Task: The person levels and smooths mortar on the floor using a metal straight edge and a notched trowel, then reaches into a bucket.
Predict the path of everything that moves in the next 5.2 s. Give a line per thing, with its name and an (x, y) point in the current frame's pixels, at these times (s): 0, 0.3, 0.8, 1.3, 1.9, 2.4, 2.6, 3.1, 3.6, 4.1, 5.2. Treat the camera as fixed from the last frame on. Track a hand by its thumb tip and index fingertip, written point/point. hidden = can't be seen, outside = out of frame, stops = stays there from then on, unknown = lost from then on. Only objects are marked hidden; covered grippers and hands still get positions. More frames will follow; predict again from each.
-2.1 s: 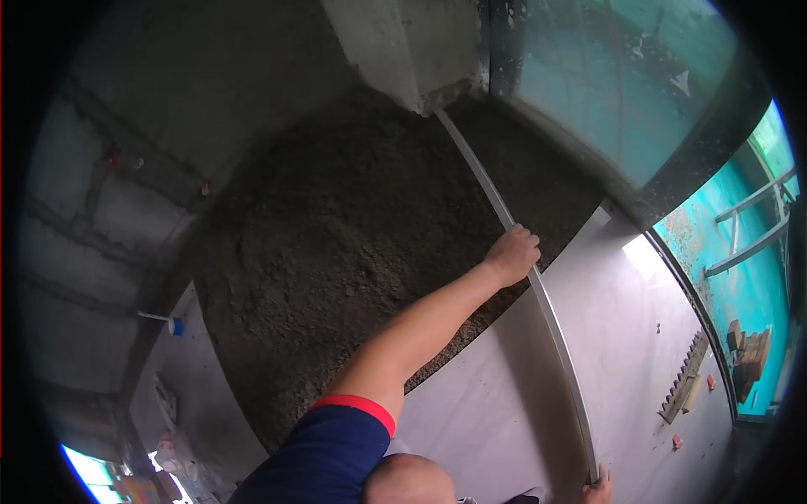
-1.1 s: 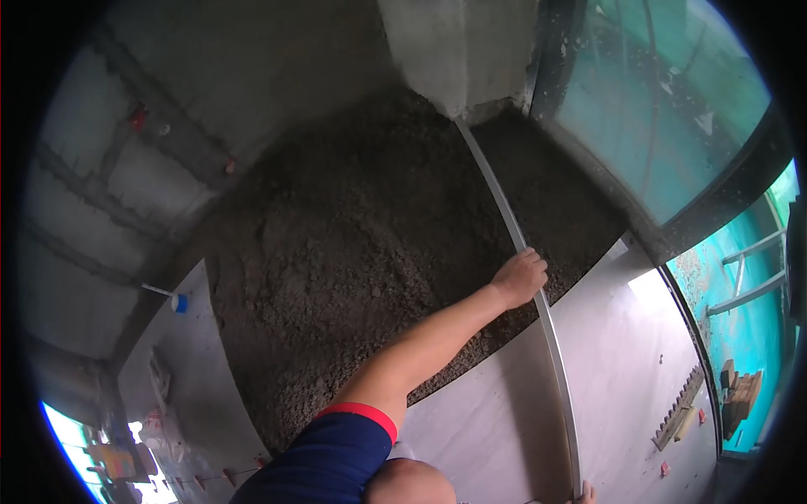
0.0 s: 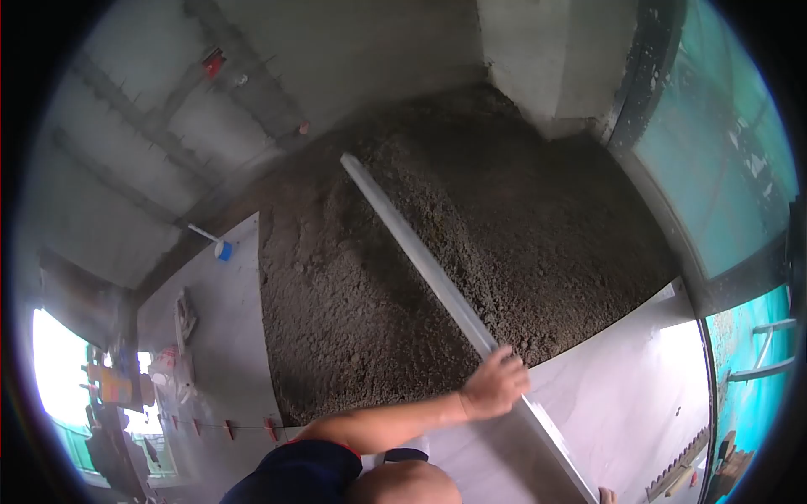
long metal straight edge: (464, 318) (494, 313) (531, 253) (575, 284) (536, 234) (511, 274) (483, 304) (455, 323) (465, 273) (508, 280) (566, 234)
left hand: (514, 387)/(523, 387) (534, 361)/(542, 362) (539, 266)/(544, 274) (588, 316)/(583, 323) (540, 252)/(543, 255) (533, 309)/(533, 312) (517, 356)/(517, 357) (497, 365)/(508, 364) (493, 314)/(491, 320) (538, 316)/(537, 321) (575, 250)/(574, 256)
right hand: outside/(601, 490) (599, 491)/(610, 479) (585, 460)/(595, 448) outside (550, 431)/(562, 420) (569, 472)/(576, 457) (567, 495)/(573, 480) (594, 477)/(604, 460) (583, 461)/(592, 446) (599, 472)/(608, 462) (604, 432)/(610, 429)

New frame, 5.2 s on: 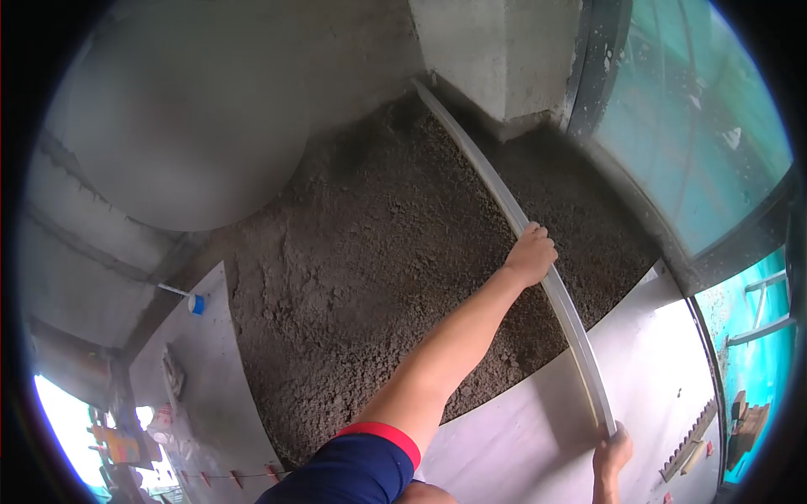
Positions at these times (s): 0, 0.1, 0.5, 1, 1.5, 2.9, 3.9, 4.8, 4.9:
long metal straight edge: (532, 242) (532, 243) (549, 265) (520, 249) (465, 298) (458, 287) (419, 355) (386, 372) (384, 384)
left hand: (544, 258)/(544, 264) (545, 258)/(545, 265) (572, 297)/(567, 303) (530, 265)/(530, 268) (476, 315)/(478, 319) (469, 300)/(472, 301) (449, 396)/(451, 396) (398, 397)/(400, 390) (404, 411)/(404, 404)
right hand: (602, 433)/(609, 428) (601, 434)/(608, 429) (598, 466)/(610, 458) (580, 444)/(590, 433) (558, 478)/(559, 465) (529, 478)/(536, 461) outside/(558, 493) (633, 442)/(627, 434) (641, 434)/(635, 427)

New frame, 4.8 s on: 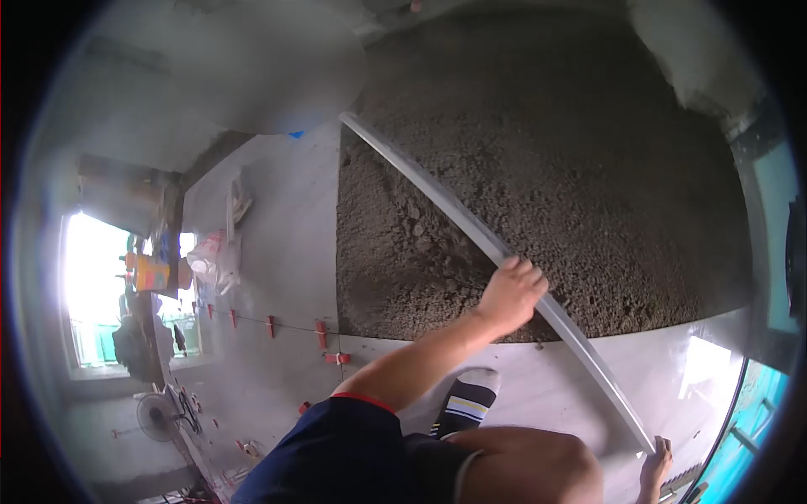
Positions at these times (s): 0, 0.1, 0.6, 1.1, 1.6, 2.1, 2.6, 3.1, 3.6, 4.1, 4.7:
long metal straight edge: (509, 262) (497, 274) (488, 316) (471, 314) (465, 355) (470, 353) (471, 361) (477, 358) (484, 281) (491, 323) (517, 237)
left hand: (529, 295)/(535, 289) (527, 313)/(532, 307) (514, 344)/(533, 323) (515, 357)/(521, 343) (520, 396)/(525, 379) (516, 407)/(519, 390) (561, 431)/(558, 425) (549, 419)/(547, 410) (518, 326)/(517, 319) (538, 371)/(538, 364) (555, 261)/(556, 257)
right hand: (656, 451)/(657, 441) (664, 448)/(664, 438) (669, 437)/(668, 425) (672, 414)/(673, 401) (677, 416)/(675, 407) (681, 418)/(682, 405) (679, 403)/(679, 391) (677, 413)/(676, 402) (674, 405)/(673, 393) (675, 424)/(674, 416) (674, 376)/(678, 359)

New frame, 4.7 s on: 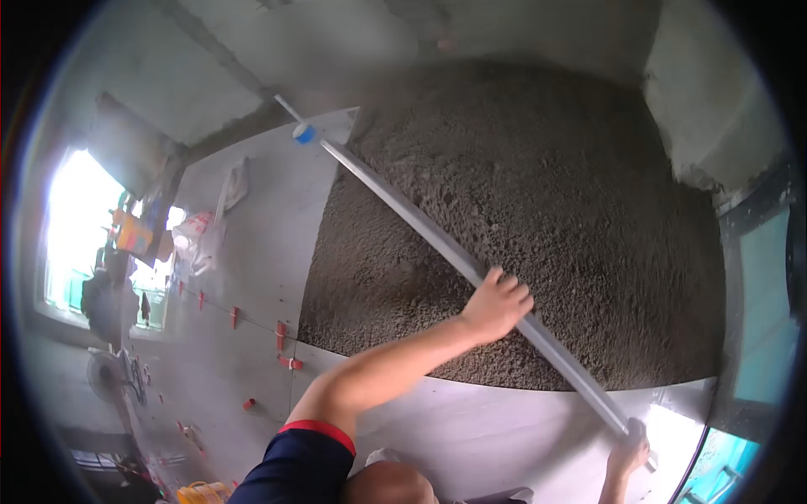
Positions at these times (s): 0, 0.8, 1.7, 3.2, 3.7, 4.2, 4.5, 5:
long metal straight edge: (485, 281) (563, 283) (480, 249) (465, 281) (399, 368) (404, 374) stops
small hard lump of mortar: hidden hidden hidden hidden (366, 216) (367, 212) (367, 211) (350, 228)
left hand: (517, 309)/(518, 305) (561, 334)/(563, 330) (456, 239)/(462, 237) (479, 385)/(485, 375) (372, 371)/(381, 363) (379, 223)/(373, 217) (371, 211)/(369, 201) (350, 238)/(355, 223)
right hand: (625, 438)/(632, 422) outside (528, 446)/(538, 440) (579, 501)/(593, 488) (583, 491)/(599, 480) (586, 499)/(598, 490) outside/(588, 500) (579, 482)/(590, 471)

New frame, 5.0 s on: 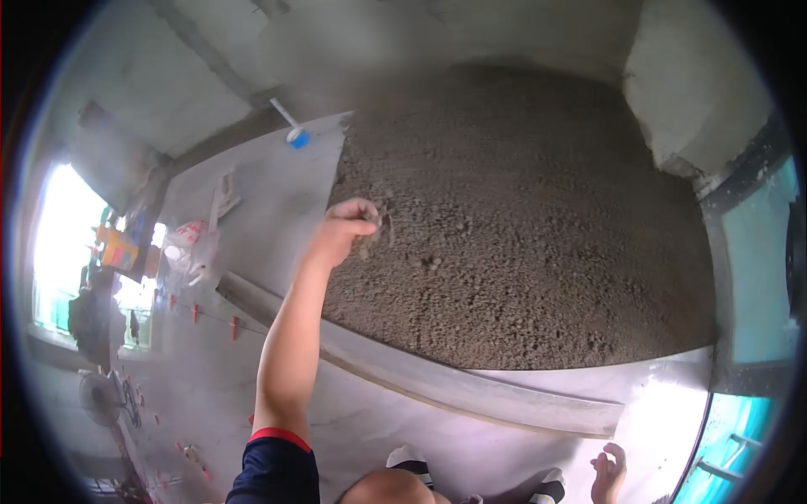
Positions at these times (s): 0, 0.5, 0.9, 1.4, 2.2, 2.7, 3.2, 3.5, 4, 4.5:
long metal straight edge: (403, 373) (403, 373) (403, 373) (403, 373) (397, 382) (425, 378) (487, 271) (560, 233) (520, 229) (479, 219)
small hard lump of mortar: (372, 219) (538, 358) (602, 442) (713, 465) hidden hidden hidden hidden hidden hidden
left hand: (369, 231)/(373, 217) (527, 357)/(539, 347) (555, 445)/(594, 434) (488, 385)/(495, 365) (433, 403)/(443, 379) (467, 418)/(475, 410) (514, 304)/(521, 299) (576, 275)/(581, 272) (510, 224)/(515, 217) (462, 214)/(464, 207)
right hand: (599, 456)/(608, 445) (578, 430)/(598, 399) (564, 441)/(569, 422) (713, 459)/(711, 456) (585, 445)/(596, 423) (635, 476)/(635, 464) (629, 455)/(634, 443) (618, 464)/(631, 456) (609, 419)/(622, 410) (607, 390)/(615, 381)

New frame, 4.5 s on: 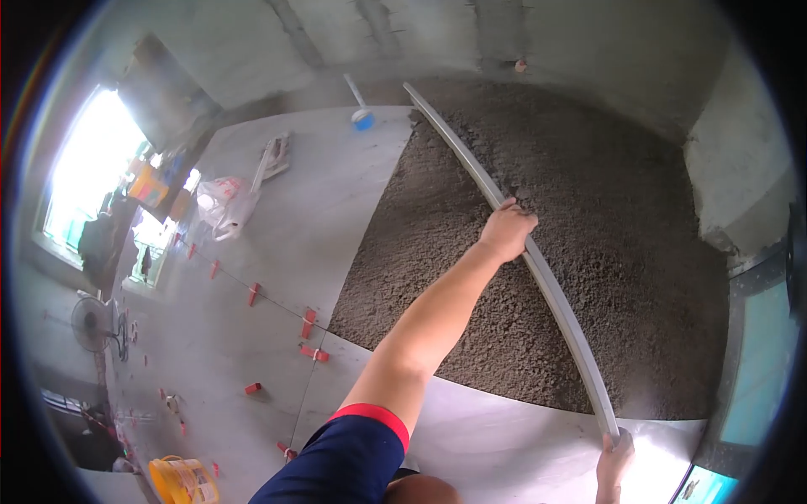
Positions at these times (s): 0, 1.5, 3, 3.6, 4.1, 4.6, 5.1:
long metal straight edge: (526, 246) (449, 348) (640, 295) (570, 326) (552, 346) (477, 382) (539, 429)
left hand: (521, 240)/(525, 234) (473, 390)/(487, 383) (639, 328)/(637, 327) (596, 397)/(590, 394) (580, 429)/(577, 426) (530, 453)/(535, 446) (542, 455)/(551, 450)
right hand: (608, 440)/(617, 433) outside (608, 501)/(620, 500) outside outside outside (594, 499)/(596, 490)

